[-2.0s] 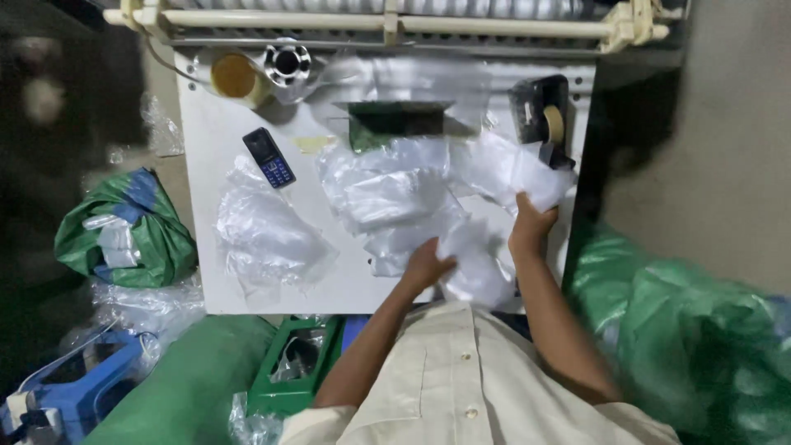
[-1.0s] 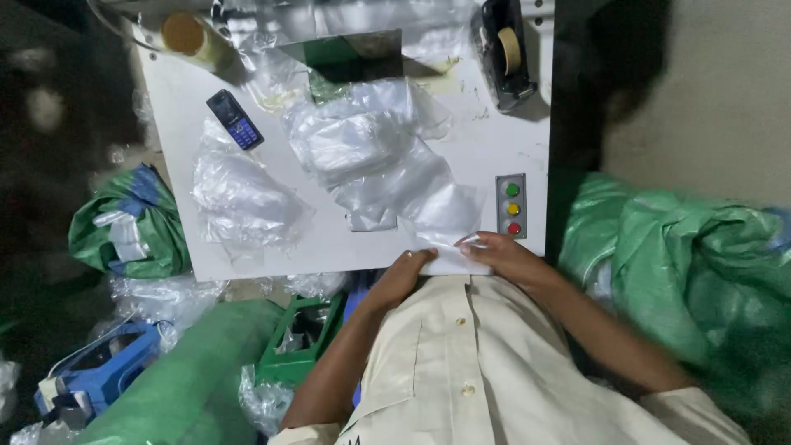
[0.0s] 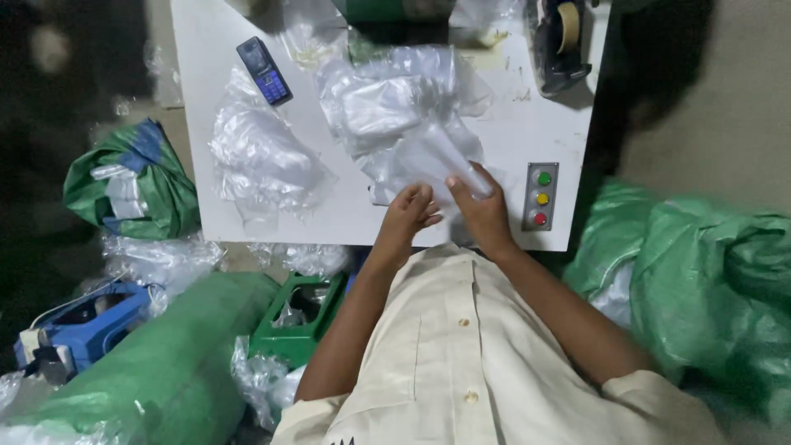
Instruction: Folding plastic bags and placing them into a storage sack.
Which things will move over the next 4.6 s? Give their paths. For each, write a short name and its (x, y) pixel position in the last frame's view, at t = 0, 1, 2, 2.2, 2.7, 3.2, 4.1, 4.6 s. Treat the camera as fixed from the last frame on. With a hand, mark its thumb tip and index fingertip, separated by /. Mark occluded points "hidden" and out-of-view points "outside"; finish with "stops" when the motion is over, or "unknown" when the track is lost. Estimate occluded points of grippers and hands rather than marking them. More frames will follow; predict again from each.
stack of clear plastic bags: (447, 163) (418, 183) (411, 174) (407, 178) (398, 191) (402, 185) (397, 173) (393, 94)
clear plastic wrapper bag: hidden (296, 167) (293, 165) (296, 164) (347, 184) (383, 166) hidden hidden
left hand: (436, 185)/(413, 177) (306, 172)/(299, 177) (303, 172)/(296, 181) (308, 173)/(312, 173) (358, 180)/(356, 180) (381, 158)/(388, 167) (432, 183)/(428, 178) (398, 150)/(395, 130)
right hand: (448, 177)/(452, 167) (402, 194)/(412, 180) (394, 184)/(406, 176) (395, 185)/(405, 185) (392, 189)/(399, 185) (407, 188)/(401, 168) (419, 208)/(411, 186) (457, 124)/(458, 109)

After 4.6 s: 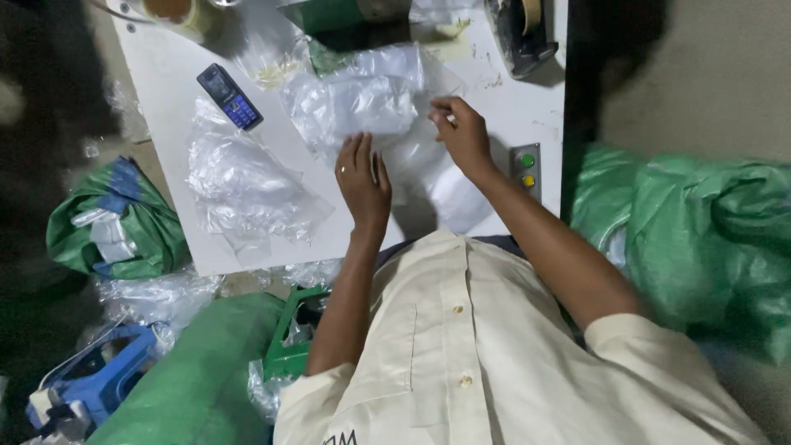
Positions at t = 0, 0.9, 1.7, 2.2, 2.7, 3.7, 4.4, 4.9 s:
stack of clear plastic bags: (455, 198) (457, 184) (467, 217) (427, 195) (409, 187) (460, 173) (541, 177) (516, 171)
clear plastic wrapper bag: hidden hidden hidden hidden (304, 208) (409, 173) hidden hidden
left hand: (381, 163)/(375, 143) (434, 193)/(416, 189) (449, 230)/(437, 258) (430, 191)/(429, 199) (322, 209)/(308, 214) (416, 170)/(421, 189) (498, 166)/(493, 170) (493, 194)/(481, 186)
right hand: (435, 126)/(434, 111) (460, 181)/(477, 168) (481, 234)/(478, 209) (433, 206)/(440, 189) (414, 190)/(427, 173) (454, 184)/(462, 177) (494, 184)/(489, 177) (501, 172)/(500, 165)

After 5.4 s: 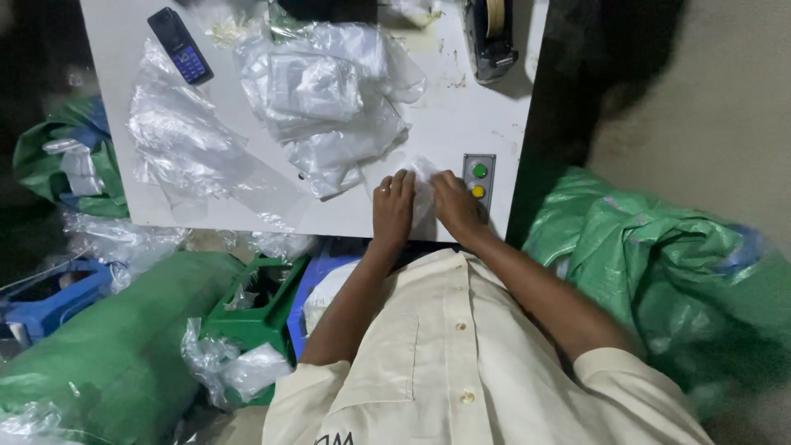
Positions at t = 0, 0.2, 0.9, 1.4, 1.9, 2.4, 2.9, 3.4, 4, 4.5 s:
stack of clear plastic bags: (420, 192) (418, 184) (413, 211) (411, 199) (409, 177) (435, 190) (645, 234) hidden hidden hidden
folded bundle of clear plastic bags: (350, 145) (350, 145) (350, 145) (350, 145) (350, 145) (350, 145) (350, 145) (350, 145) (346, 149) (362, 165)
single clear plastic bag: hidden hidden hidden hidden hidden hidden (426, 184) (413, 173) (439, 128) (439, 128)
left hand: (414, 193)/(408, 175) (409, 189)/(407, 174) (407, 202)/(401, 196) (409, 196)/(404, 194) (404, 182)/(404, 182) (429, 182)/(430, 180) (415, 187)/(408, 192) (405, 200)/(397, 187) (321, 194)/(318, 189) (311, 171)/(303, 160)
right hand: (429, 195)/(434, 186) (419, 220)/(420, 194) (418, 208)/(422, 203) (478, 110)/(483, 99) (507, 73)/(514, 86) (434, 170)/(448, 188) (609, 234)/(623, 241) (444, 205)/(443, 194) (388, 133)/(393, 133) (394, 170)/(400, 163)

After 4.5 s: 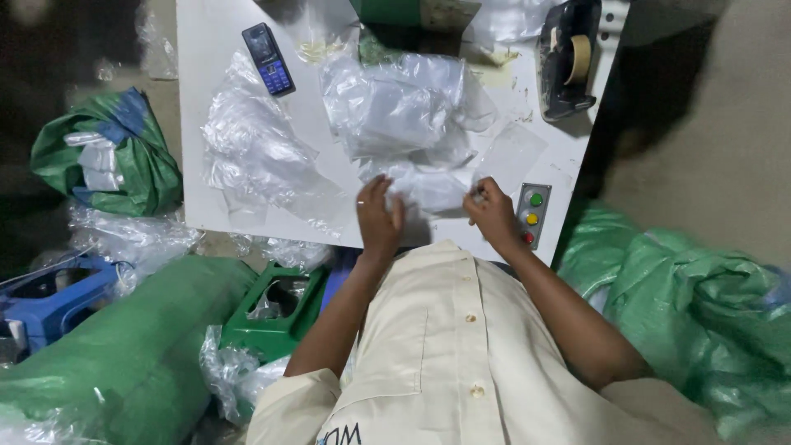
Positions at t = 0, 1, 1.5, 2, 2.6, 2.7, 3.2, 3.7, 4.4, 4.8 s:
folded bundle of clear plastic bags: (430, 189) (451, 216) (445, 234) (454, 235) (460, 197) (459, 199) (486, 205) (677, 269) hidden hidden
left hand: (389, 192)/(384, 181) (441, 219)/(438, 211) (439, 230)/(433, 225) (445, 230)/(438, 227) (447, 213)/(449, 213) (450, 215)/(451, 212) (477, 222)/(479, 219) (500, 198)/(493, 197) (308, 17)/(323, 22) outside/(300, 6)
right hand: (462, 197)/(468, 191) (449, 244)/(450, 226) (450, 239)/(449, 223) (463, 223)/(463, 214) (583, 107)/(585, 123) (576, 119)/(582, 132) (492, 207)/(489, 220) (630, 267)/(649, 268) (507, 106)/(514, 95) (514, 18)/(521, 40)

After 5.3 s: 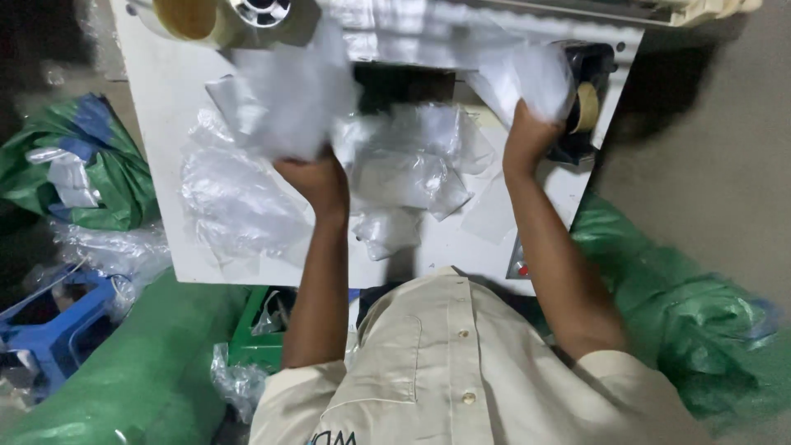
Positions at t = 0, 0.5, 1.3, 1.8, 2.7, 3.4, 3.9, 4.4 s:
stack of clear plastic bags: (522, 77) (564, 195) (484, 276) (491, 258) (479, 299) (466, 318) (418, 285) (448, 308)
stack of clear plastic bags: (290, 99) (478, 214) hidden hidden (484, 229) stops
left hand: (311, 125)/(267, 126) (485, 241)/(464, 210) (496, 290)/(479, 282) (432, 258)/(433, 247) (456, 325)/(450, 281) (450, 332)/(439, 315) (437, 284)/(436, 275) (345, 263)/(328, 265)
right hand: (521, 103)/(542, 94) (556, 206)/(561, 203) (513, 243)/(488, 231) (509, 254)/(519, 229) (488, 300)/(508, 273) (488, 304)/(473, 293) (435, 306)/(444, 276) (440, 303)/(448, 281)

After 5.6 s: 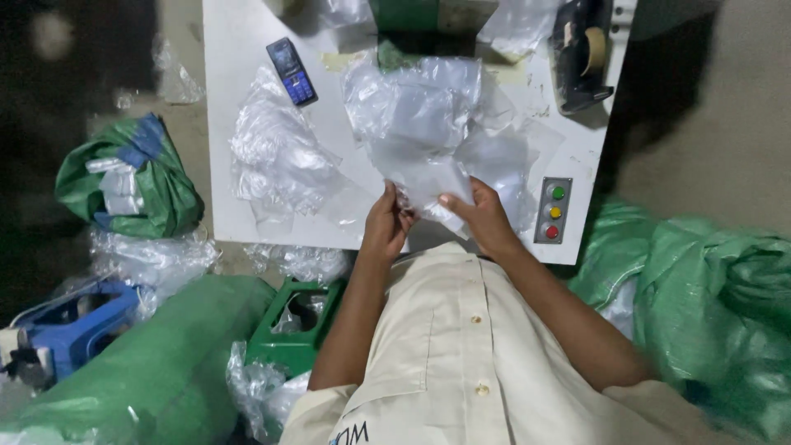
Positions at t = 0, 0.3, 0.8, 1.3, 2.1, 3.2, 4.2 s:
stack of clear plastic bags: (433, 185) (431, 203) (463, 185) (458, 199) (423, 119) stops
stack of clear plastic bags: (501, 163) (501, 163) (501, 163) (501, 163) (506, 199) (533, 246) (531, 211)
clear plastic wrapper bag: (398, 179) (414, 179) hidden hidden hidden hidden hidden
left hand: (400, 185)/(408, 194) (419, 180)/(428, 189) (470, 189)/(459, 189) (522, 215)/(508, 216) (496, 187)/(480, 191) (535, 239)/(512, 256) (484, 188)/(478, 186)
right hand: (435, 201)/(443, 194) (440, 218)/(442, 202) (471, 191)/(476, 188) (496, 221)/(490, 224) (515, 180)/(523, 184) (546, 239)/(550, 209) (568, 210)/(553, 207)

